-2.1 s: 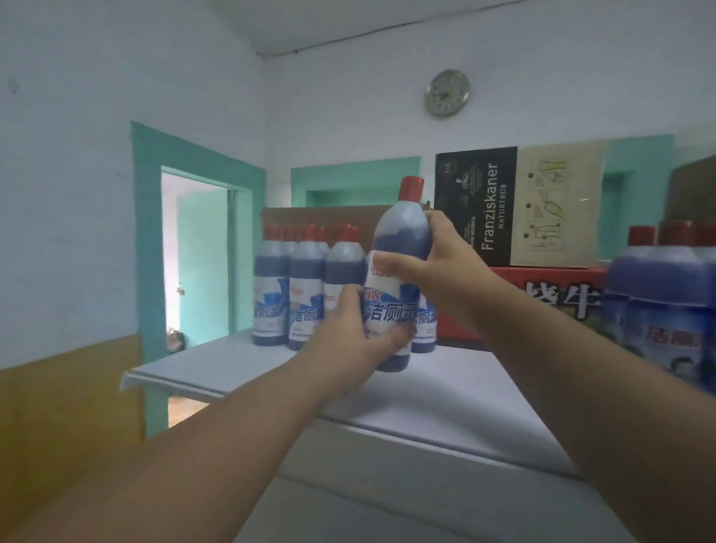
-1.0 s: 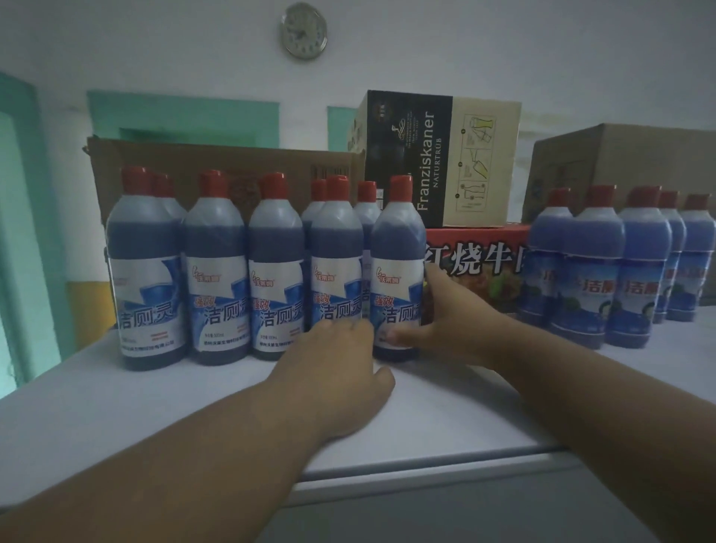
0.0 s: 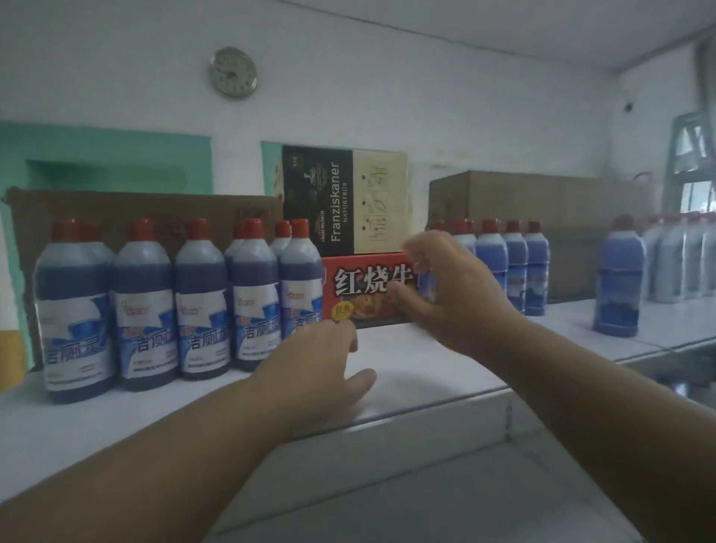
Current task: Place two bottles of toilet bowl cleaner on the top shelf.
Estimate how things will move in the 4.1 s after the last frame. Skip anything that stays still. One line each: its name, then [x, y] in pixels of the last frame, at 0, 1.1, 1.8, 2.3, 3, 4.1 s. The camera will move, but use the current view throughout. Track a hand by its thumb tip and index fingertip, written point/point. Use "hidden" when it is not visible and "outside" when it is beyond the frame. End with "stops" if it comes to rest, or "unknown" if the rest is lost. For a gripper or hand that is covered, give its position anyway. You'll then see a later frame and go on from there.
purple cleaner bottle with red cap: [620, 278] [620, 278] [620, 278] [620, 276] [547, 273] [569, 271]
left hand: [383, 367]/[365, 348] outside [702, 310]/[693, 308] [642, 311]/[610, 296] [555, 325]/[533, 312] [586, 311]/[573, 316]
right hand: [386, 284]/[399, 249] outside [715, 275]/[714, 262] [626, 268]/[615, 249] [542, 263]/[539, 248] [589, 277]/[585, 251]

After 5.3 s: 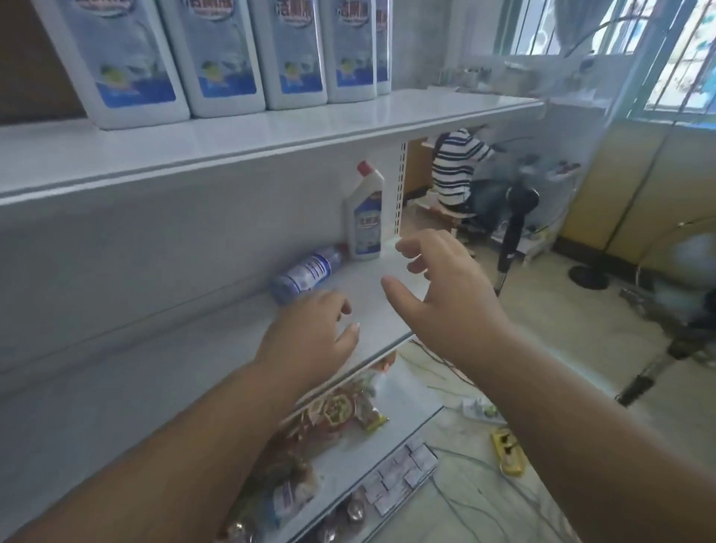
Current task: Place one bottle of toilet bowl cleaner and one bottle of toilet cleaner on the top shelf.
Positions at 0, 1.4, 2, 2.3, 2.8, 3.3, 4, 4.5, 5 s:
purple cleaner bottle with red cap: [308, 273] [335, 276] [348, 296] [350, 313] [385, 248] hidden outside stops
white angled-neck toilet cleaner bottle: [365, 215] [370, 223] [413, 267] [449, 289] [580, 72] outside [49, 9] outside outside
left hand: [359, 318]/[350, 307] [352, 282]/[320, 271] [356, 300]/[333, 289] [375, 316]/[351, 311] [590, 227]/[419, 212] unknown
right hand: [384, 277]/[394, 249] [365, 205]/[371, 196] [415, 258]/[421, 253] [446, 254]/[455, 254] unknown

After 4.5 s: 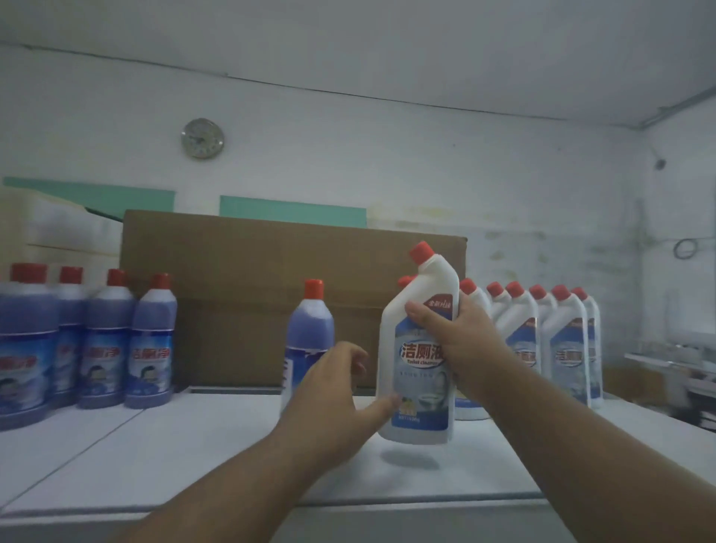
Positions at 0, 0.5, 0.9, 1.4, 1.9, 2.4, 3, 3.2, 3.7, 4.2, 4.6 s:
purple cleaner bottle with red cap: [308, 356] [308, 356] [308, 356] [308, 356] [308, 356] [308, 356] [308, 356] [305, 364] [289, 361] [109, 338] [95, 347]
white angled-neck toilet cleaner bottle: [420, 353] [570, 363] [620, 368] [596, 358] [587, 354] [592, 342] [592, 342] hidden hidden hidden hidden
left hand: [402, 392]/[372, 359] [591, 417]/[559, 390] [648, 413]/[606, 398] [627, 419]/[600, 414] [627, 419]/[602, 412] [609, 412]/[597, 399] [332, 416]/[317, 406] [308, 400]/[282, 382] [297, 407]/[281, 379] [56, 416]/[59, 398] [20, 430]/[29, 418]
right hand: [403, 306]/[413, 299] [577, 320]/[558, 313] [633, 336]/[613, 330] [620, 388]/[608, 354] [616, 384]/[612, 360] [614, 350]/[614, 321] [354, 337]/[370, 307] [305, 344]/[320, 306] [256, 345]/[281, 317] [54, 316]/[110, 292] [38, 328]/[97, 305]

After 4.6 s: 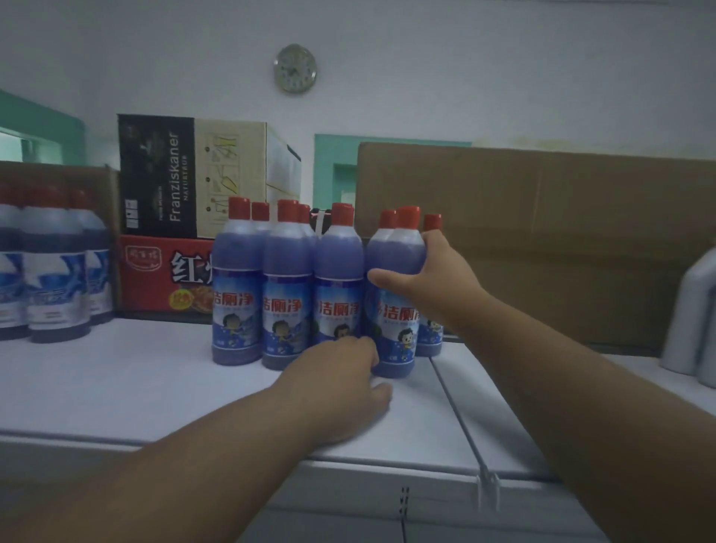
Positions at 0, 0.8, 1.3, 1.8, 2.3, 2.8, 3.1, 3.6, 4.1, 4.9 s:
purple cleaner bottle with red cap: [339, 289] [339, 289] [339, 289] [339, 289] [339, 289] [339, 289] [339, 289] [336, 290] [337, 291] [336, 305]
purple cleaner bottle with red cap: [397, 294] [390, 292] [383, 278] [383, 278] [383, 278] [383, 278] [383, 278] [383, 278] [386, 293] [385, 295]
left hand: [392, 378]/[379, 365] [381, 369]/[374, 359] [242, 334]/[226, 334] [241, 343]/[244, 305] [243, 333]/[226, 298] [257, 243]/[266, 211] [301, 246]/[317, 202] [302, 269]/[314, 223] [359, 222]/[354, 217] [398, 221]/[398, 210]
right hand: [370, 274]/[407, 250] [373, 315]/[405, 281] [267, 286]/[284, 266] [270, 306]/[297, 290] [267, 310]/[300, 293] [292, 278]/[312, 266] [318, 297]/[346, 280] [329, 312]/[350, 297] [374, 311]/[403, 290] [368, 326]/[393, 294]

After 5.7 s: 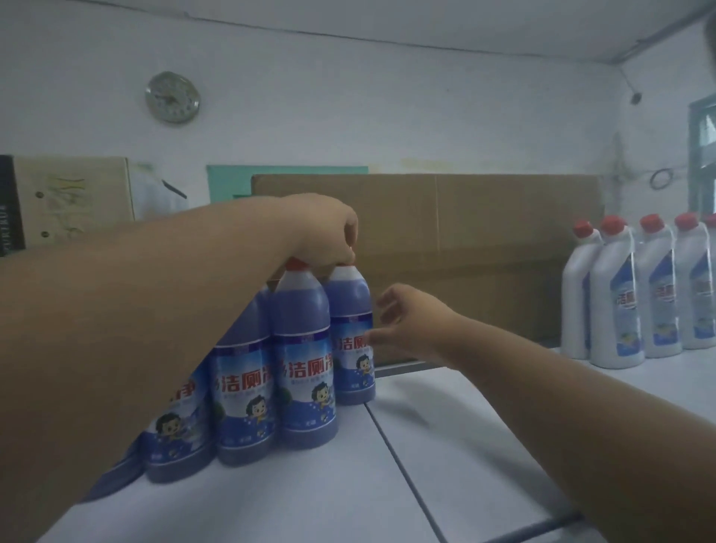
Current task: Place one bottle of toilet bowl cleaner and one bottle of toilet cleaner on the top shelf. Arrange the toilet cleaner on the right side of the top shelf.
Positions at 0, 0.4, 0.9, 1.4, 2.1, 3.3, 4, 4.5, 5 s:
white angled-neck toilet cleaner bottle: [616, 297] [616, 297] [616, 297] [616, 297] [616, 297] [634, 296] [625, 294] [630, 294] [636, 294]
left hand: [353, 255]/[353, 244] [352, 253]/[355, 248] [354, 253]/[357, 246] [385, 252]/[382, 240] [643, 283]/[622, 276] [629, 327]/[581, 315] [623, 349]/[572, 313] [617, 357]/[587, 330] [620, 354]/[584, 328]
right hand: [359, 337]/[372, 308] [346, 353]/[350, 326] [355, 329]/[367, 303] [422, 243]/[436, 225] [674, 227]/[675, 206] [632, 245]/[636, 232] [634, 339]/[671, 320] [635, 342]/[668, 324] [637, 343]/[650, 324]

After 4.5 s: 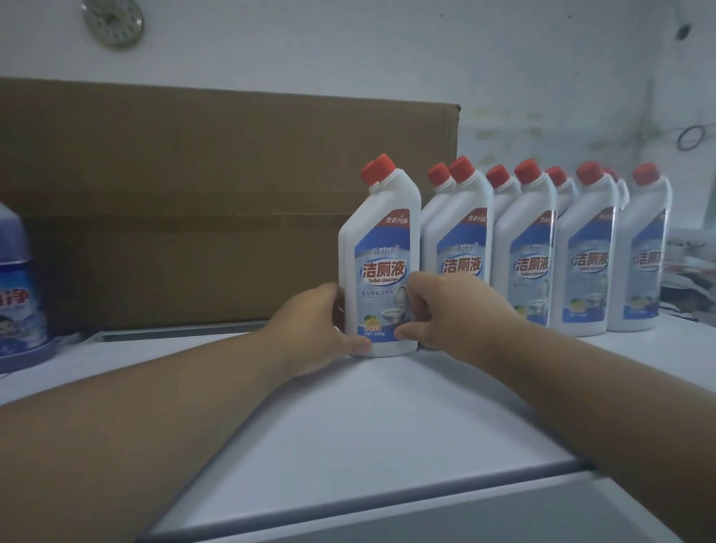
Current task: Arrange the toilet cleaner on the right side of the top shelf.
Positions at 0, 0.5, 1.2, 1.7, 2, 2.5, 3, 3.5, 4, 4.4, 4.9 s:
white angled-neck toilet cleaner bottle: [380, 264] [383, 264] [435, 280] [435, 280] [435, 280] [435, 280] [435, 280] [435, 280] [435, 280] hidden hidden
white angled-neck toilet cleaner bottle: [459, 253] [459, 253] [467, 261] [472, 262] [476, 262] [507, 269] stops
white angled-neck toilet cleaner bottle: [585, 255] [585, 255] [585, 255] [585, 255] [585, 255] [585, 255] [585, 255] [585, 255] [585, 255] [581, 260] [565, 261]
left hand: [374, 345]/[355, 308] [377, 341]/[352, 305] [494, 173]/[480, 148] [483, 191]/[473, 181] [484, 187]/[474, 180] [537, 177]/[525, 147] [541, 168]/[522, 175] [540, 169]/[534, 177] [558, 170]/[531, 173] [617, 165]/[592, 160] [596, 164]/[572, 175]
right hand: [392, 328]/[424, 309] [391, 329]/[414, 306] [483, 262]/[493, 232] [480, 275]/[487, 264] [474, 285]/[484, 281] [542, 241]/[556, 236] [539, 258]/[548, 253] [529, 273]/[538, 271] [551, 259]/[568, 259] [609, 241]/[611, 231] [587, 266]/[593, 265]

